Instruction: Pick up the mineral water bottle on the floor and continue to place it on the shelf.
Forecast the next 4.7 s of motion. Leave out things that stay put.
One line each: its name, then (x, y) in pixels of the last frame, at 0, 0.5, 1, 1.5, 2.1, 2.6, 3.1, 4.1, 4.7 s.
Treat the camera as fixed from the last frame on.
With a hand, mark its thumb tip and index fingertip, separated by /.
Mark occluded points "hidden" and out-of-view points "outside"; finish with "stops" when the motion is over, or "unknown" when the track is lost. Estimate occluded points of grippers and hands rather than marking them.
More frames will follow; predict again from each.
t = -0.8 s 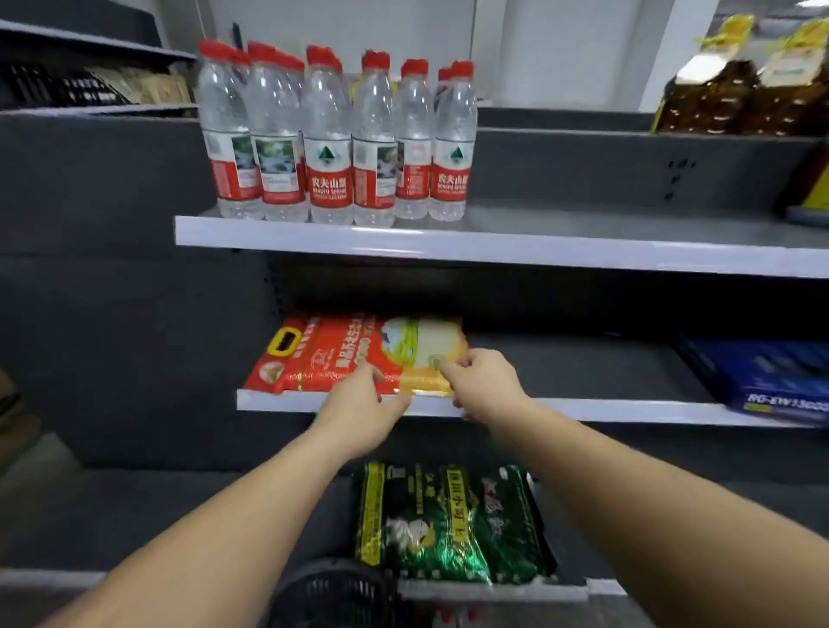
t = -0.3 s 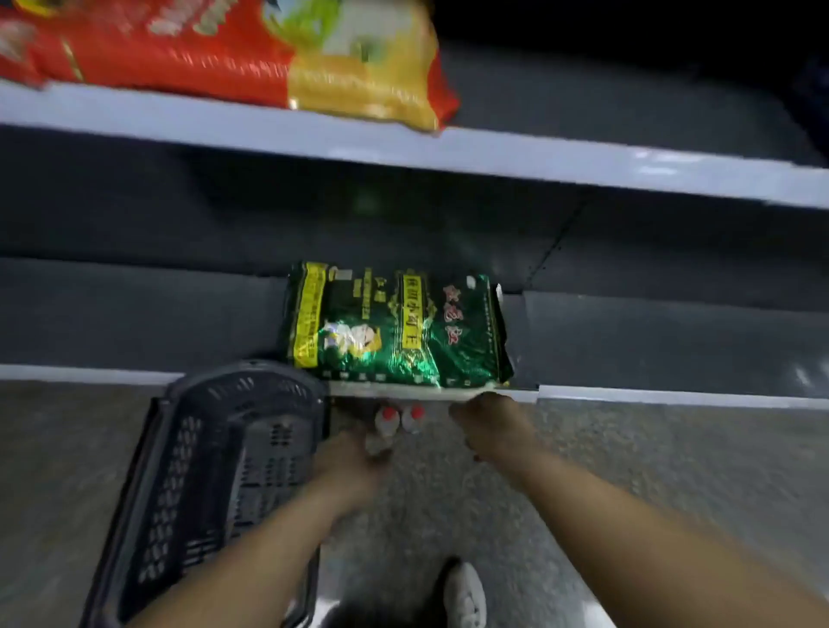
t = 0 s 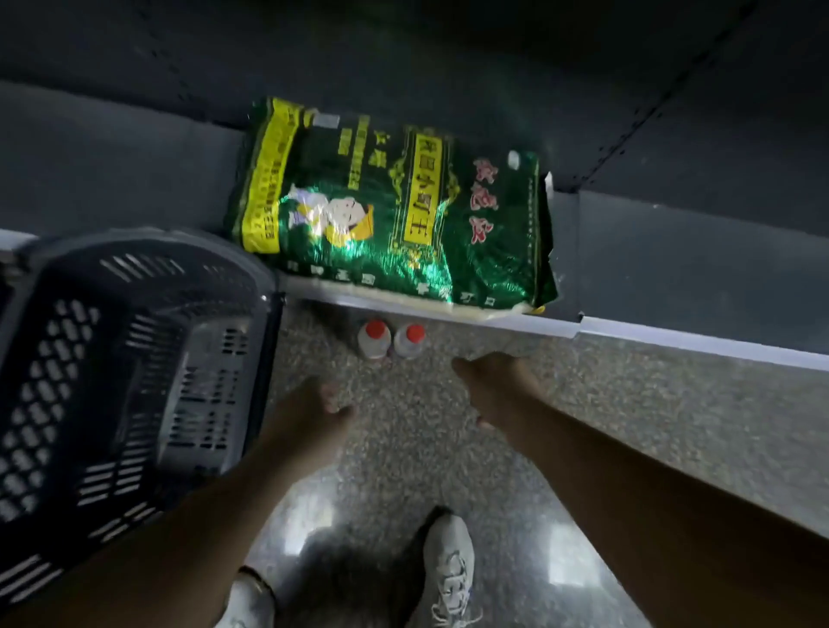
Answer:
clear water bottle with red cap: (374, 341) (374, 341) (369, 333) (367, 240) hidden hidden hidden hidden hidden
clear water bottle with red cap: (408, 342) (408, 342) (404, 341) (474, 266) hidden hidden hidden hidden hidden
left hand: (355, 407)/(336, 396) (382, 375)/(340, 340) (386, 337)/(372, 329) (390, 236)/(365, 217) unknown
right hand: (450, 356)/(458, 390) (407, 358)/(438, 333) (389, 346)/(412, 327) (448, 304)/(467, 272) unknown

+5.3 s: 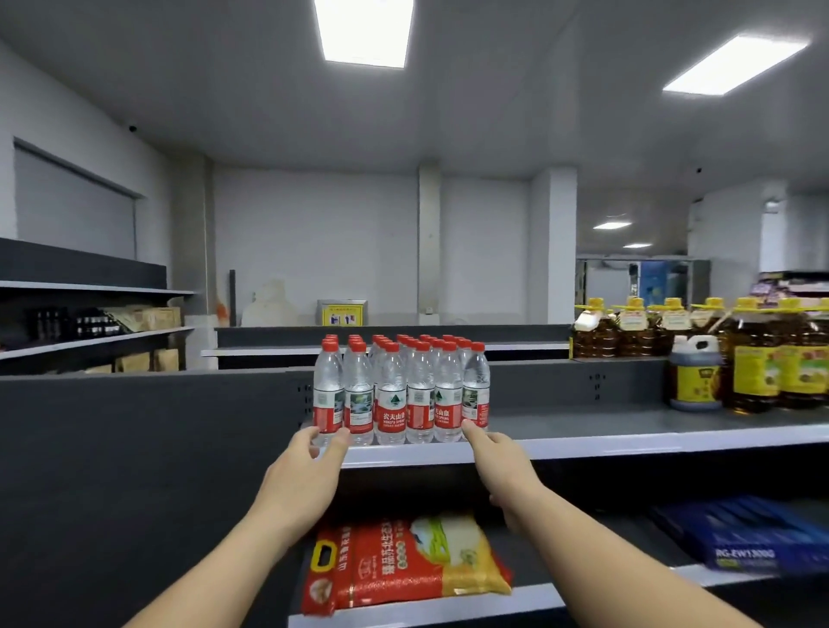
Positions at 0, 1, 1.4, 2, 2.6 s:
left hand: (342, 420)/(321, 416) (312, 375)/(327, 395) (317, 375)/(325, 386) (358, 388)/(318, 381) (337, 394)/(314, 391)
right hand: (468, 412)/(468, 429) (480, 376)/(462, 392) (471, 375)/(464, 390) (475, 387)/(469, 397) (477, 381)/(480, 403)

